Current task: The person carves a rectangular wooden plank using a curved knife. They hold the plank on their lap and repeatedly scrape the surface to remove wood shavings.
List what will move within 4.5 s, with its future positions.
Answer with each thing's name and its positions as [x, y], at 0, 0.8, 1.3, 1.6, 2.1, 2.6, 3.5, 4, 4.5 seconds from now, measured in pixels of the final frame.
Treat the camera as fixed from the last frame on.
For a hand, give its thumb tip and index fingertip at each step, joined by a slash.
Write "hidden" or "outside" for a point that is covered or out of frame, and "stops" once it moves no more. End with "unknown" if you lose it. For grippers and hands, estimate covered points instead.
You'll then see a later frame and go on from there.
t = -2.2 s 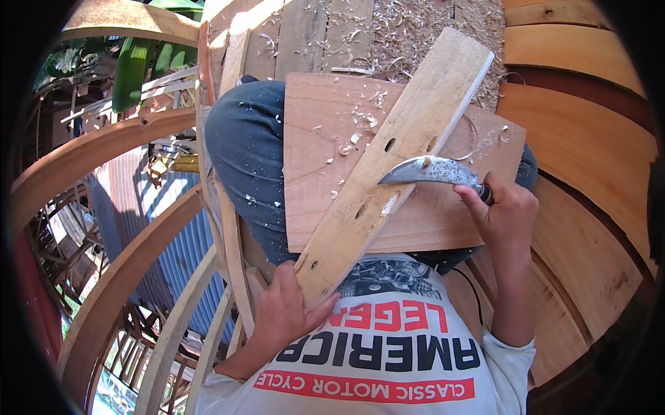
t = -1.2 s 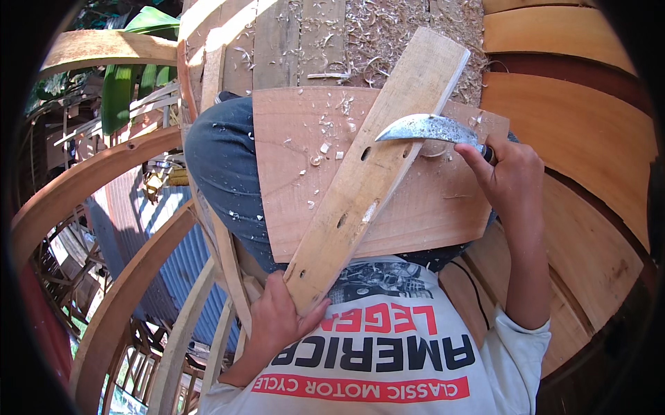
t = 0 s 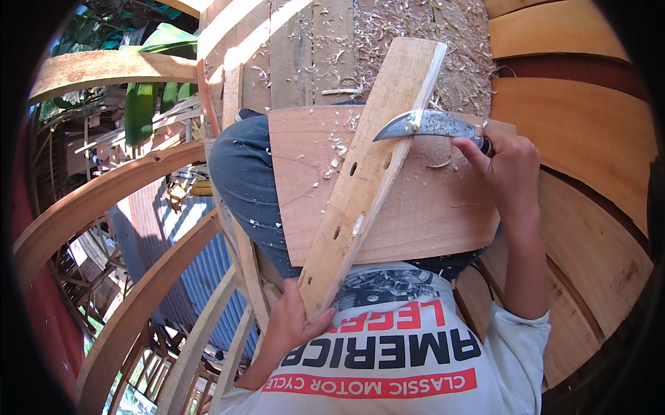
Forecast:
wooden plank with dark holes: [369, 182] [353, 174] [347, 177] [354, 178] [359, 174] [372, 187] [570, 153] hidden hidden
curved knife: [442, 126] [431, 160] [428, 158] [414, 159] [430, 112] [515, 42] [533, 131] [530, 120] [530, 124]
left hand: [334, 309]/[303, 282] [328, 305]/[305, 281] [316, 300]/[279, 277] [321, 301]/[285, 282] [324, 304]/[291, 283] [329, 306]/[297, 282] [451, 351]/[455, 288] [544, 347]/[529, 290] [531, 265]/[483, 164]
right hand: [451, 140]/[490, 153] [447, 178]/[474, 192] [441, 179]/[472, 194] [428, 177]/[464, 190] [440, 128]/[481, 143] [522, 59]/[537, 103] [501, 143]/[502, 148] stops

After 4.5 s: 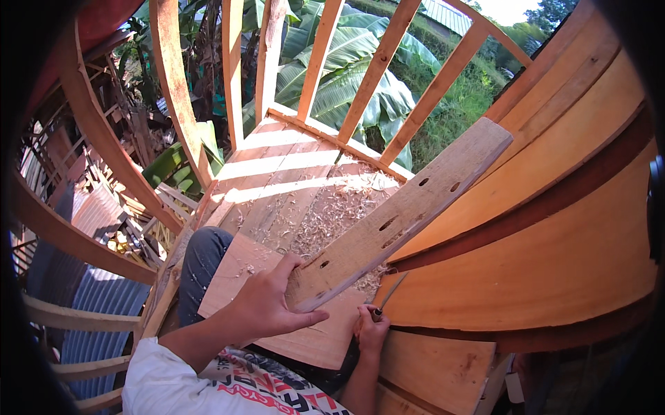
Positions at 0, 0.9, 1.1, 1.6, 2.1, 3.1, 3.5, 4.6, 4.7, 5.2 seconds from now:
wooden plank with dark holes: [400, 218] [375, 207] [375, 214] [371, 226] [392, 252] [347, 262] [343, 266] [342, 271] [346, 281] [351, 283]
curved knife: [388, 297] [389, 298] [389, 297] [391, 293] [396, 293] [309, 311] [311, 311] [315, 310] [342, 299] [324, 311]
left hand: [325, 318]/[305, 268] [307, 311]/[290, 262] [304, 310]/[286, 262] [294, 308]/[277, 265] [307, 330]/[302, 297] [264, 347]/[297, 324] [258, 353]/[292, 330] [248, 359]/[280, 336] [248, 366]/[281, 345] [248, 363]/[279, 347]
right hand: [362, 307]/[362, 310] [366, 306]/[365, 313] [365, 306]/[365, 312] [367, 303]/[370, 313] [352, 288]/[356, 303] [306, 318]/[335, 325] [309, 315]/[347, 327] [317, 314]/[354, 330] [354, 304]/[374, 324] [322, 319]/[347, 332]

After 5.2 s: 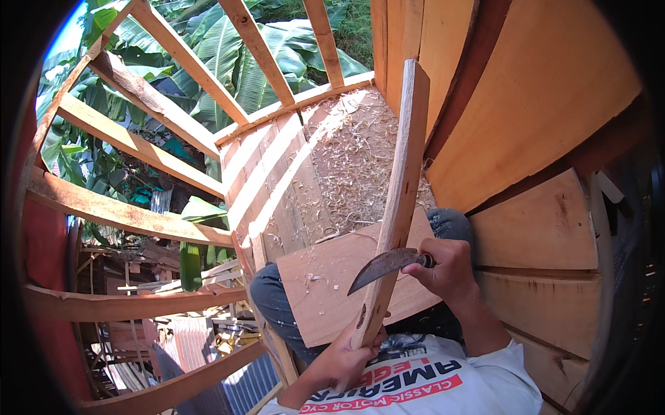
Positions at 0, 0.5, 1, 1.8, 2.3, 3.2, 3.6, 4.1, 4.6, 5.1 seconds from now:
wooden plank with dark holes: [398, 213] [392, 209] [345, 220] [355, 219] [332, 215] [398, 223] [318, 214] [322, 164] [355, 217] [374, 242]
curved knife: [395, 260] [406, 220] [382, 137] [365, 139] [430, 77] [416, 45] [444, 127] [447, 204] [405, 232] [382, 246]
left hand: [371, 357]/[387, 319] [370, 359]/[383, 319] [353, 366]/[364, 325] [355, 365]/[367, 325] [344, 361]/[355, 320] [362, 370]/[371, 331] [329, 332]/[329, 289] [319, 274]/[294, 241] [338, 334]/[338, 295] [345, 365]/[361, 329]
right hand: [398, 270]/[431, 260] [409, 231]/[447, 221] [387, 151]/[425, 166] [365, 152]/[410, 159] [423, 89]/[446, 124] [409, 63]/[438, 99] [435, 142]/[455, 170] [433, 216]/[452, 233] [412, 234]/[428, 239] [407, 236]/[419, 245]

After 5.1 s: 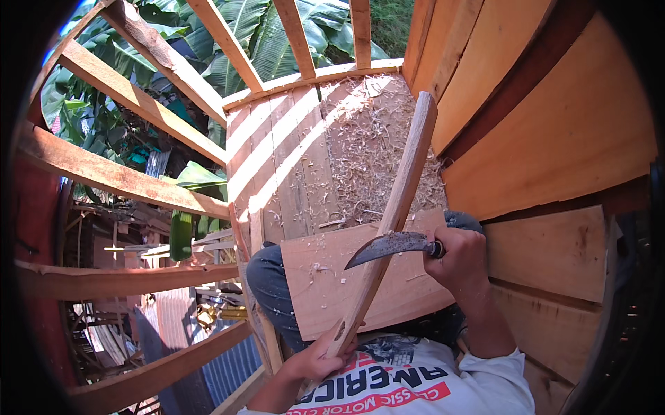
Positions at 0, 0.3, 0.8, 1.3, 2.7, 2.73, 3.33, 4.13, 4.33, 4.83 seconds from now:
wooden plank with dark holes: [387, 237] [384, 252] [429, 265] [372, 243] [359, 211] [356, 212] [281, 246] [384, 271] [368, 264] [354, 269]
curved knife: [400, 244] [408, 236] [498, 145] [401, 226] [438, 222] [440, 223] [471, 212] [492, 184] [474, 189] [360, 309]
left hand: [342, 362]/[361, 326] [346, 369]/[358, 331] [354, 375]/[364, 339] [331, 370]/[345, 332] [357, 304]/[389, 246] [360, 301]/[389, 242] [396, 247]/[348, 205] [300, 342]/[283, 316] [311, 355]/[292, 338] [338, 364]/[312, 356]
right hand: [427, 237]/[438, 248] [441, 223]/[451, 236] [490, 171]/[497, 193] [425, 231]/[430, 230] [418, 251]/[410, 261] [418, 253]/[410, 261] [464, 247]/[435, 245] [481, 203]/[464, 210] [466, 212]/[451, 232] [375, 317]/[398, 311]

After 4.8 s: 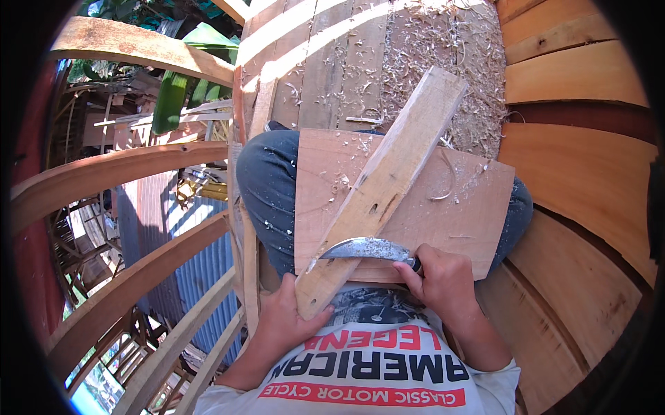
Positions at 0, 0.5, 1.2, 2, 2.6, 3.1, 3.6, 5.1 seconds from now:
curved knife: [378, 249] [426, 210] [417, 207] [425, 202] [384, 244] [418, 196] [423, 190] [418, 211]
right hand: [395, 269]/[423, 269] [438, 228]/[470, 235] [426, 222]/[463, 230] [431, 217]/[468, 226] [396, 256]/[434, 256] [422, 222]/[454, 233] [418, 221]/[452, 232] [426, 263]/[424, 255]

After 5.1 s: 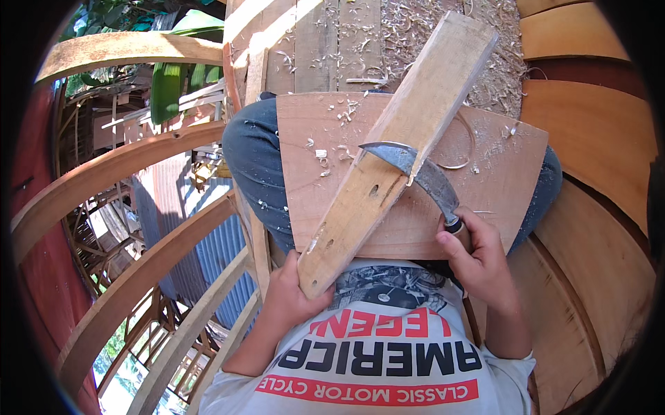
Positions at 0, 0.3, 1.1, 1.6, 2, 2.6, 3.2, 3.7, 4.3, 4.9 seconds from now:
wooden plank with dark holes: [395, 156] [389, 157] [381, 157] [388, 159] [389, 156] [395, 158] [400, 158] [399, 155] stops
curved knife: [429, 178] [422, 183] [405, 213] [547, 128] [424, 185] [404, 209] [448, 165] [424, 178] [447, 155] [425, 177]
right hand: [439, 241]/[438, 230] [442, 244]/[438, 230] [432, 259]/[417, 257] [551, 188]/[526, 190] [462, 225]/[442, 232] [445, 243]/[425, 259] [468, 222]/[441, 241] [465, 211]/[439, 233] [461, 209]/[446, 217] [457, 223]/[436, 241]

